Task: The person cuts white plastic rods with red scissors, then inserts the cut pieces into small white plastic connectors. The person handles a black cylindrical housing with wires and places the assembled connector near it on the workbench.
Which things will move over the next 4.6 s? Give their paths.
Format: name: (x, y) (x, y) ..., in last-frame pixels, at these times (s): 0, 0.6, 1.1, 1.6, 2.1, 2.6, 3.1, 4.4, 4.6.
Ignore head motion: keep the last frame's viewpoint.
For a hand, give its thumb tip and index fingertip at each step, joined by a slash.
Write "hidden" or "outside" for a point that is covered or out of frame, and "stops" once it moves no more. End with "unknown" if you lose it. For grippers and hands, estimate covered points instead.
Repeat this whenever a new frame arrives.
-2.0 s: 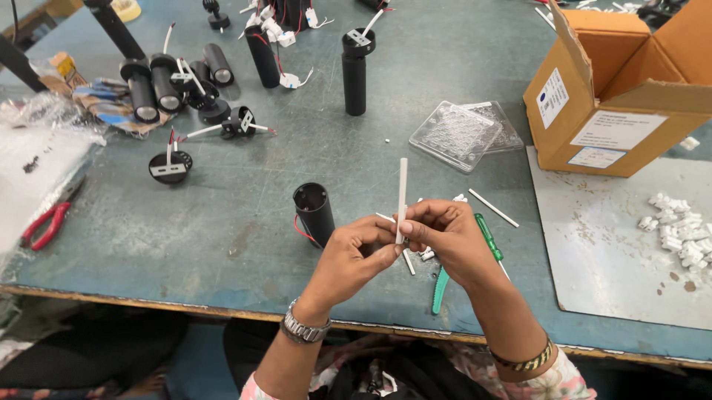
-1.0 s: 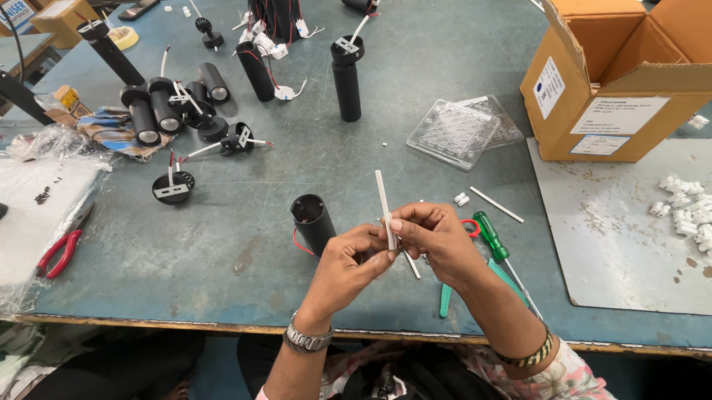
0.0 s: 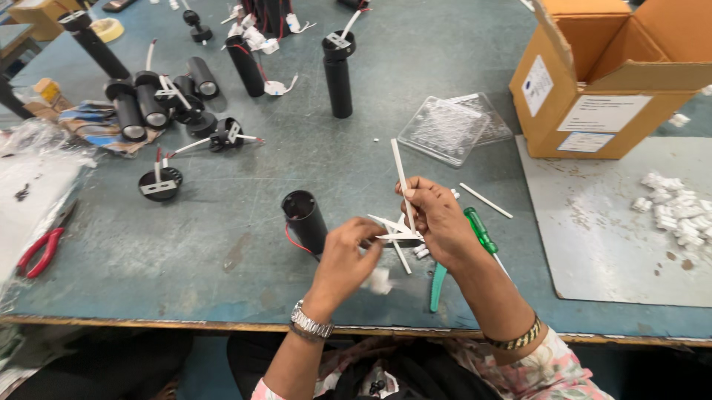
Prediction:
red-handled scissors: (416, 236) (416, 236) (416, 236) (416, 236) (416, 236) (425, 236) (492, 218) (439, 300) (447, 313)
white plastic rod: (403, 184) (434, 206) (436, 215) (442, 240) (421, 247) (414, 252) (428, 241) (452, 279) (452, 294)
left hand: (382, 240)/(384, 231) (424, 221)/(427, 206) (428, 239)/(428, 225) (423, 257)/(428, 253) (404, 263)/(408, 265) (398, 270)/(398, 275) (410, 261)/(410, 266) (433, 290)/(432, 289) (435, 303)/(433, 304)
right hand: (407, 192)/(400, 195) (432, 216)/(425, 210) (432, 236)/(438, 229) (433, 258)/(429, 237) (494, 267)/(493, 257) (475, 258)/(475, 234) (516, 238)/(512, 221) (474, 375)/(465, 359) (473, 388)/(468, 374)

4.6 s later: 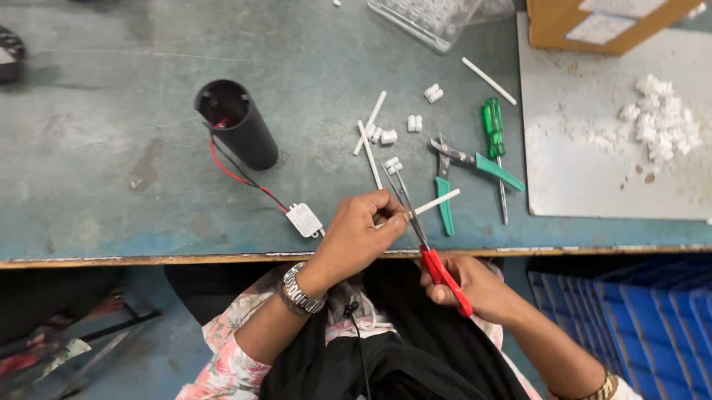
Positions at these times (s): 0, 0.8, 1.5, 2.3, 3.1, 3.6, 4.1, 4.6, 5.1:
red-handled scissors: (424, 244) (418, 261) (407, 268) (431, 259) (511, 210) (459, 98) (453, 82) stops
white plastic rod: (421, 209) (412, 230) (404, 233) (379, 220) (381, 196) (382, 179) (380, 179) (392, 178) (407, 188)
short white plastic rod piece: hidden hidden hidden (385, 192) (397, 181) (377, 191) (375, 182) (388, 180) (403, 184)
left hand: (402, 220)/(398, 219) (399, 236)/(394, 240) (390, 240)/(386, 246) (379, 222)/(381, 225) (396, 189)/(387, 187) (386, 184)/(390, 161) (377, 171)/(386, 160) (390, 170)/(395, 164) (409, 189)/(414, 178)
right hand: (431, 296)/(424, 279) (422, 303)/(421, 308) (409, 313)/(427, 320) (441, 307)/(418, 303) (492, 260)/(461, 231) (469, 135)/(486, 107) (475, 93)/(479, 90) (396, 213)/(403, 190) (409, 213)/(416, 198)

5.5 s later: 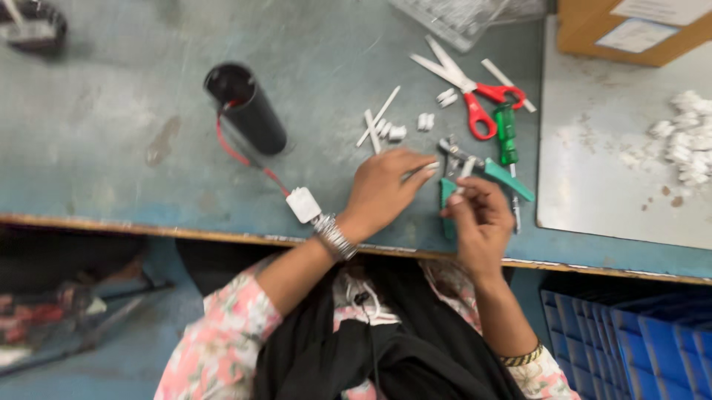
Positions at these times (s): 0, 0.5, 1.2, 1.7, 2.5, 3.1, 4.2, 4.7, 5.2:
white driver module with wires: (303, 204) (305, 202) (321, 210) hidden hidden hidden (355, 220) (365, 218) (358, 208)
white plastic rod: (465, 174) (454, 198) (423, 190) (437, 179) (440, 167) (434, 172) (412, 190) (408, 199) (390, 188)
short white plastic rod piece: (429, 166) (411, 149) stops
left hand: (431, 175)/(430, 155) (305, 228)/(321, 211) (341, 226)/(337, 222) (358, 202)/(362, 192) (369, 200)/(366, 193) (377, 212)/(375, 196) (382, 222)/(378, 173) (383, 226)/(387, 168) (371, 206)/(381, 168)
right hand: (451, 199)/(458, 185) (448, 202)/(449, 190) (425, 192)/(421, 180) (435, 184)/(432, 175) (442, 172)/(435, 164) (438, 175)/(432, 167) (398, 199)/(401, 186) (382, 210)/(391, 201) (393, 208)/(395, 177)

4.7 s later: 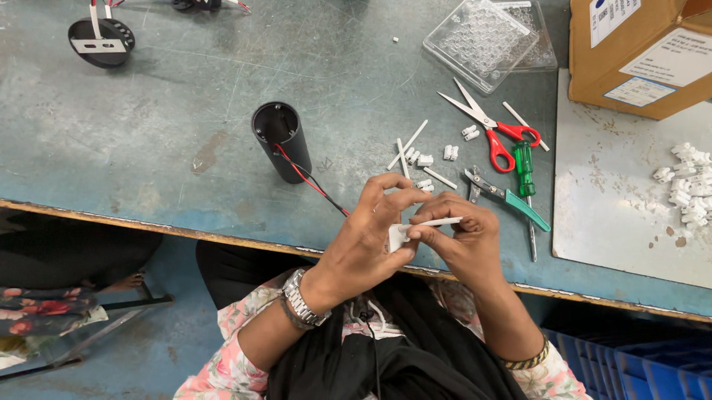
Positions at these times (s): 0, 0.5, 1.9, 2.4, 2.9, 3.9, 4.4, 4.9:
white driver module with wires: (398, 237) (387, 228) (350, 216) (349, 208) hidden hidden hidden hidden
white plastic rod: (434, 223) (417, 212) (403, 225) (398, 213) (392, 207) hidden hidden hidden
small white plastic connector: (425, 160) (425, 160) (425, 160) (425, 160) (425, 160) (427, 158) (453, 186) (440, 204)
left hand: (412, 247)/(425, 192) (397, 228)/(413, 192) (400, 231)/(399, 221) (397, 218)/(395, 215) (393, 212)/(396, 211) (405, 216)/(404, 221) (413, 204)/(414, 203) (414, 207)/(414, 204)
right hand: (409, 232)/(417, 224) (418, 232)/(421, 202) (414, 220)/(414, 221) (414, 217)/(415, 200) (410, 221)/(411, 203) (427, 163)/(431, 150) (453, 184)/(455, 179) (437, 203)/(436, 180)

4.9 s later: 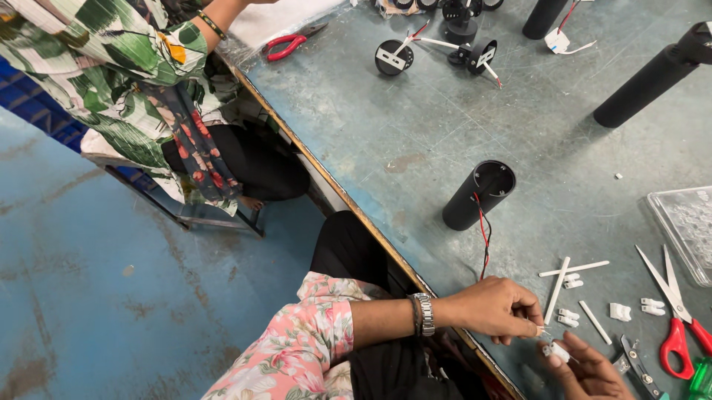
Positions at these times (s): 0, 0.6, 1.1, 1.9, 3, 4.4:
small white plastic connector: (555, 352) (537, 361) (539, 367) (533, 361) stops
left hand: (534, 333)/(533, 331) (513, 346)/(509, 346) (514, 358)/(510, 352) (516, 357)/(506, 357) (515, 355)/(508, 352) (519, 354)/(514, 350)
right hand: (549, 348)/(563, 326) (529, 369)/(537, 351) (528, 374)/(545, 354) (519, 366)/(549, 352) (531, 367)/(537, 358) (528, 360)/(525, 350)

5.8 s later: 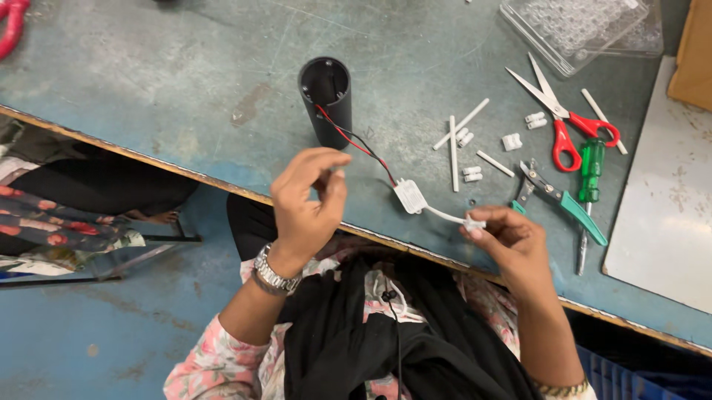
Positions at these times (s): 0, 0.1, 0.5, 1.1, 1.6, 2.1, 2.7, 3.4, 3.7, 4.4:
black cylindrical housing: (326, 102) (326, 102) (339, 91) (309, 158) (308, 165) (312, 166) (320, 166) (321, 135) (331, 133) (321, 136)
white driver module with wires: (409, 196) (413, 196) (442, 203) (500, 210) (501, 206) (506, 208) (503, 210) (490, 196) stops
white plastic rod: (445, 216) (448, 219) (484, 225) (556, 230) (555, 223) (564, 224) (564, 229) (544, 216) (555, 221) (547, 215)
small white plastic connector: (474, 224) (472, 229) (512, 234) (599, 240) (599, 235) (608, 236) (612, 239) (585, 229) (600, 236) (590, 227)
left hand: (341, 172)/(345, 157) (321, 164)/(319, 140) (358, 126)/(327, 65) (296, 176)/(324, 133) (292, 186)/(317, 151) (336, 209)/(342, 155) (340, 184)/(343, 156) (355, 181)/(351, 126) (350, 168)/(351, 115) (367, 163)/(368, 126)
right hand: (473, 232)/(474, 217) (476, 235)/(476, 223) (524, 237)/(523, 230) (613, 249)/(616, 251) (612, 244)/(614, 247) (619, 244)/(624, 245) (623, 249)/(629, 253) (597, 239)/(601, 241) (609, 244)/(610, 245) (601, 233)/(602, 229)

